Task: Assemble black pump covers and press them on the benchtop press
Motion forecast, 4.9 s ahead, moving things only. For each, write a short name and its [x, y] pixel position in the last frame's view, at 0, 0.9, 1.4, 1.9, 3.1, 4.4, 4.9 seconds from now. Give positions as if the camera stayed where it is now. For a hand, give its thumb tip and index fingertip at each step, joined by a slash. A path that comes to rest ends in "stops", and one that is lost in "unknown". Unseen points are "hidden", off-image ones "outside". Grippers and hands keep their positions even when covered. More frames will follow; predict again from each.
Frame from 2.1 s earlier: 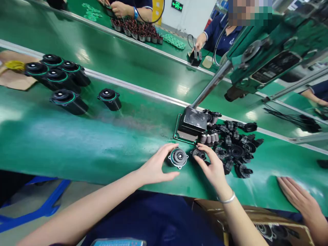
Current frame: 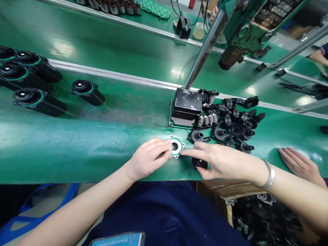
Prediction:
black pump body with green seal: [175, 147] [162, 151] [161, 150] [169, 153] [174, 152] [222, 85] [221, 88]
black impeller rotor: [200, 163] [175, 146] [173, 150] [177, 145] hidden hidden hidden
black pump cover with spout: [197, 137] [197, 137] [197, 137] [197, 137] [186, 151] [211, 83] [209, 88]
left hand: [170, 154]/[172, 152] [178, 157]/[172, 132] [177, 157]/[173, 136] [177, 157]/[171, 133] [183, 161]/[182, 142] [208, 102]/[207, 75] [206, 102]/[205, 77]
right hand: [200, 166]/[181, 152] [179, 151]/[173, 143] [178, 151]/[169, 145] [184, 158]/[182, 138] [187, 157]/[188, 149] unknown

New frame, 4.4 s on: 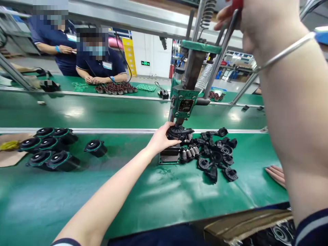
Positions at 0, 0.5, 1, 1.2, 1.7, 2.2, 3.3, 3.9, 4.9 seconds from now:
black pump body with green seal: [176, 135] [177, 136] [188, 149] [230, 170] [246, 170] hidden outside hidden hidden
black pump cover with spout: [179, 130] [180, 132] [185, 140] [227, 167] [257, 174] hidden hidden hidden hidden
bunch of black impeller rotors: [190, 153] [190, 153] [190, 153] [190, 153] [190, 153] [190, 153] [191, 148] [187, 152] [162, 188]
bunch of black impeller rotors: [187, 135] [187, 135] [187, 135] [187, 135] [187, 135] [187, 135] [203, 141] [185, 134] hidden
left hand: [180, 141]/[175, 126] [180, 142]/[175, 127] [185, 152]/[183, 137] [217, 174]/[223, 162] [260, 203]/[271, 180] [242, 164]/[244, 160] [201, 164]/[205, 150] [200, 158]/[199, 156] [165, 196]/[164, 177]

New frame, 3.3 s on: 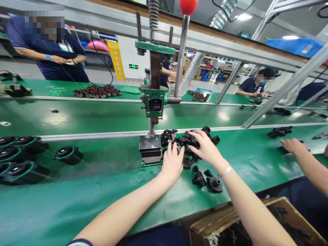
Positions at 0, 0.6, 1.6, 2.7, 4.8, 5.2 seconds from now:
bunch of black impeller rotors: [173, 148] [170, 153] [139, 192] outside outside outside
bunch of black impeller rotors: [184, 140] [170, 135] hidden outside outside outside
group of black pump bodies: hidden [3, 161] [3, 161] [3, 161] [96, 151] [97, 151]
left hand: [182, 164]/[185, 149] [181, 158]/[181, 156] [138, 199]/[141, 180] outside [72, 139]/[92, 143] [116, 160]/[112, 138]
right hand: [191, 147]/[191, 134] [167, 142]/[164, 133] unknown

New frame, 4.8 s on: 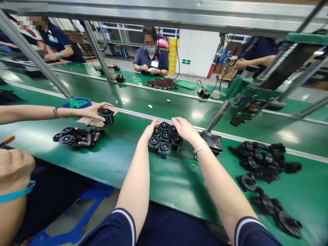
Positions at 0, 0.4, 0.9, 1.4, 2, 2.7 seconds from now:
black pump body with green seal: [176, 141] [179, 139] [180, 146] [203, 172] [200, 173] [200, 174]
black pump cover with spout: [247, 182] [247, 182] [246, 175] [220, 179] [211, 165] [207, 166]
left hand: [156, 117]/[161, 124] [181, 144]/[182, 125] [182, 151]/[186, 137] [207, 184]/[201, 157] [207, 184]/[204, 164] [207, 184]/[204, 164]
right hand: [171, 120]/[173, 121] [275, 178]/[272, 171] [246, 176]/[248, 169] [218, 183]/[219, 177] [210, 173]/[212, 166] [209, 176]/[210, 167]

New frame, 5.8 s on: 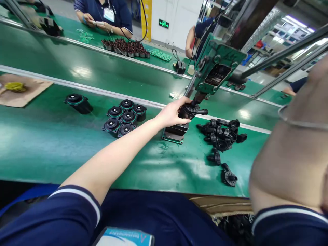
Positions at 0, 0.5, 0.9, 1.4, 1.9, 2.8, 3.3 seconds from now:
black pump body with green seal: [186, 113] [175, 158] [174, 160] [180, 162] [267, 161] hidden hidden
black pump cover with spout: [191, 109] [182, 156] [181, 158] [186, 160] [281, 161] hidden hidden
black pump body with green seal: [127, 131] [127, 131] [127, 131] [127, 131] [143, 140] [169, 154] [165, 157]
black pump cover with spout: [229, 177] [229, 177] [229, 177] [229, 177] [229, 177] [186, 168] [172, 152]
left hand: [187, 121]/[190, 104] [180, 162]/[185, 149] [180, 166]/[183, 154] [181, 170]/[185, 150] unknown

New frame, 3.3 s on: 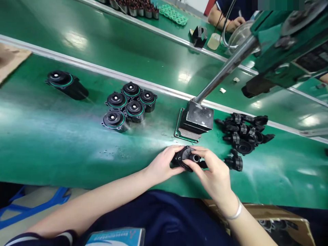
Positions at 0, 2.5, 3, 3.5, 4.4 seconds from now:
black pump body with green seal: [179, 159] [219, 110] [220, 112] [216, 156] [304, 166]
black pump cover with spout: [191, 158] [236, 104] [235, 107] [243, 166] [326, 170]
left hand: [185, 168]/[185, 148] [221, 122]/[224, 98] [219, 122]/[226, 98] [220, 161]/[229, 140] [133, 134]/[102, 106]

